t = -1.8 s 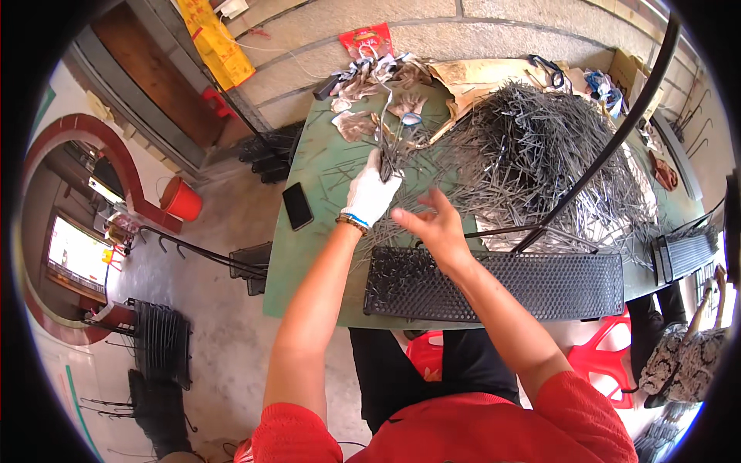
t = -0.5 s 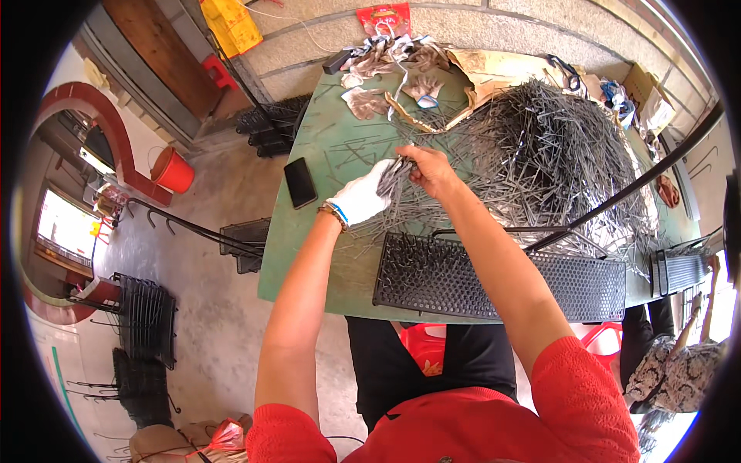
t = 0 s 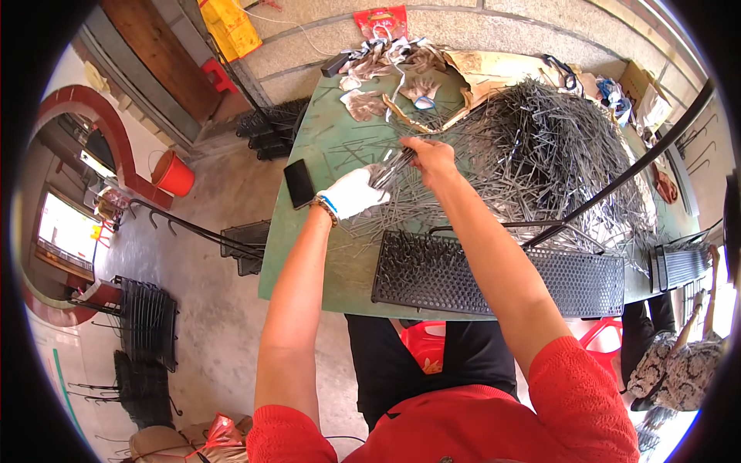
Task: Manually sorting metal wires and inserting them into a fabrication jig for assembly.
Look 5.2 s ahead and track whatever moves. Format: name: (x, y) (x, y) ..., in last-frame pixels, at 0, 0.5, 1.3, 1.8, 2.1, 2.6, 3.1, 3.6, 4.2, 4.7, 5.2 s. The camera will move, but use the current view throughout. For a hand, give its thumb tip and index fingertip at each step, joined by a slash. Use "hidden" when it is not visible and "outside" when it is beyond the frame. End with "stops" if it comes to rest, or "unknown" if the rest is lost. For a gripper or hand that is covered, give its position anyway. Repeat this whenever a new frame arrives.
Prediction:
bundle of grey metal wires: (390, 169) (345, 190) (333, 234) (390, 318) (447, 356) (458, 359) (475, 358) (465, 359) (466, 350) (444, 328) (453, 323)
left hand: (387, 198)/(384, 184) (361, 201)/(358, 185) (333, 220)/(335, 223) (385, 305)/(396, 298) (454, 346)/(460, 348) (470, 359)/(474, 357) (489, 354)/(490, 356) (478, 347)/(480, 351) (475, 338)/(483, 333) (446, 320)/(446, 295) (447, 308)/(455, 297)
right hand: (403, 139)/(409, 143) (430, 144)/(446, 151) (440, 272)/(439, 266) (442, 309)/(439, 294) (455, 308)/(447, 289) (467, 308)/(461, 300) (493, 305)/(485, 299) (473, 310)/(466, 298) (496, 297)/(477, 290) (476, 342)/(464, 339) (485, 336)/(478, 333)

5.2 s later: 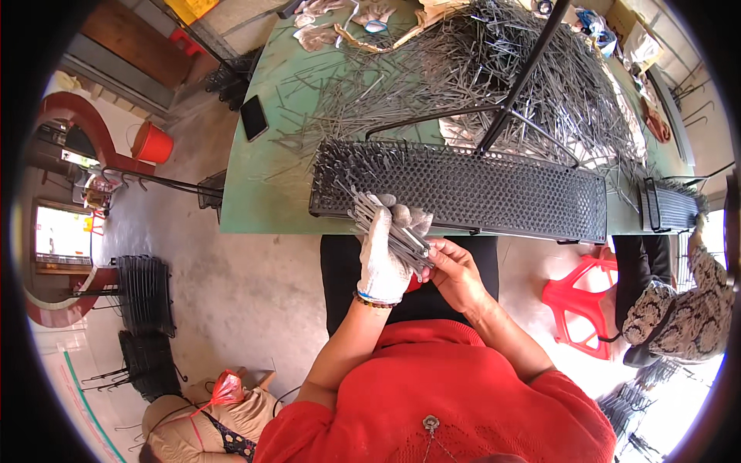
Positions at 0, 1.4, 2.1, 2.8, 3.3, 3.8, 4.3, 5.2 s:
bundle of grey metal wires: (390, 231) (410, 240) (421, 255) (418, 247) stops
left hand: (379, 213)/(389, 201) (411, 219)/(422, 212) (437, 252)/(441, 249) (429, 239)/(439, 238) (427, 242)/(438, 241) (427, 242)/(436, 244) (431, 240)/(438, 241) (433, 242)/(444, 241)
right hand: (432, 249)/(424, 246) (442, 250)/(439, 243) (428, 195)/(428, 196) (436, 132)/(442, 125) (438, 138)/(444, 131) (432, 149)/(438, 142) (444, 179)/(445, 189) (440, 137)/(445, 133)

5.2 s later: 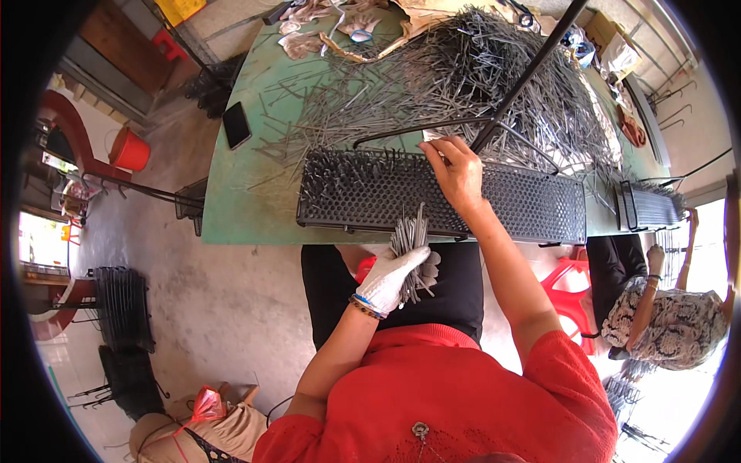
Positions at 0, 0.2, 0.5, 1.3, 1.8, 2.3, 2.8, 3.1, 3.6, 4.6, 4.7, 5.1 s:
left hand: (421, 249)/(431, 248) (422, 251)/(430, 249) (422, 252)/(429, 249) (421, 250)/(427, 248) (422, 252)/(425, 252) (412, 251)/(418, 253) stops
right hand: (427, 147)/(432, 143) (426, 148)/(430, 144) (425, 150)/(430, 145) (423, 153)/(431, 150) (417, 197)/(418, 203) (414, 143)/(418, 138) (407, 150)/(409, 144) (401, 162)/(404, 156) (414, 170)/(419, 178) (406, 159)/(408, 148) (406, 160)/(408, 150) (399, 179)/(403, 170)

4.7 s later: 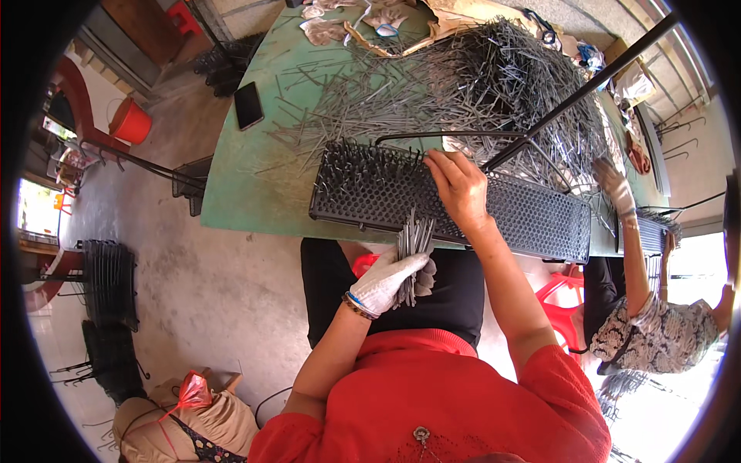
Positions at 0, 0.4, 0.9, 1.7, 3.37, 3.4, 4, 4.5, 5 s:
right hand: (430, 163)/(433, 153) (422, 182)/(426, 172) (418, 190)/(423, 196) (414, 155)/(419, 151) (417, 167)/(422, 162) (416, 168)/(422, 162) (422, 197)/(425, 192) (451, 149)/(454, 145) (444, 153)/(446, 142)

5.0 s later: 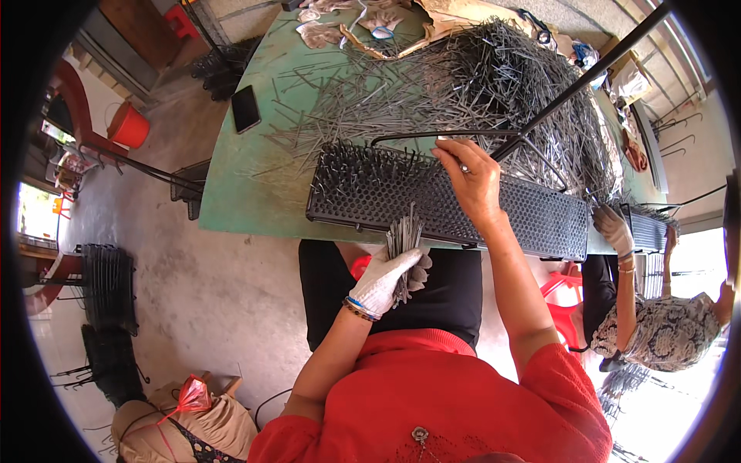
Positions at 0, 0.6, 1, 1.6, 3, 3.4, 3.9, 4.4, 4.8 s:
right hand: (440, 153)/(441, 142) (425, 169)/(426, 158) (420, 173)/(417, 157) (422, 169)/(417, 155) (425, 153)/(426, 148) (414, 156)/(417, 145) (406, 163)/(409, 154) (407, 178)/(411, 169) (415, 193)/(417, 196)

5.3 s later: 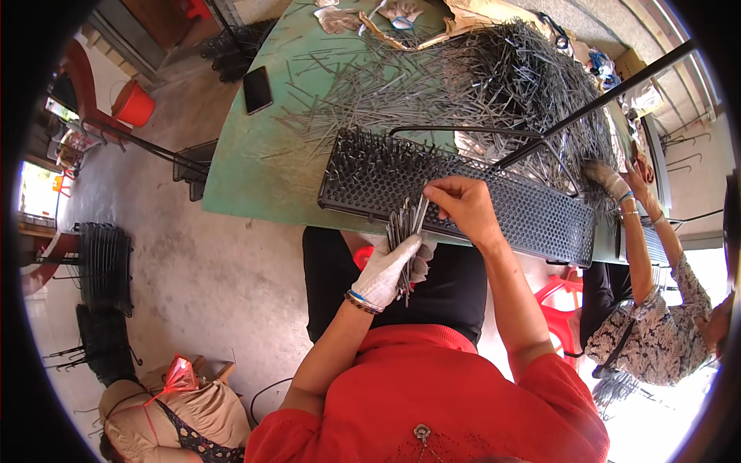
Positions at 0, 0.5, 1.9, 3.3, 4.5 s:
few thin metal wires: (420, 214) (430, 190) hidden hidden hidden
left hand: (415, 238)/(422, 244) (409, 238)/(417, 244) (417, 244)/(424, 249) (402, 245)/(407, 249) (404, 245)/(408, 250)
right hand: (428, 191)/(427, 190) (450, 160)/(445, 160) (419, 164)/(420, 155) (421, 145)/(422, 142) (413, 164)/(415, 158)

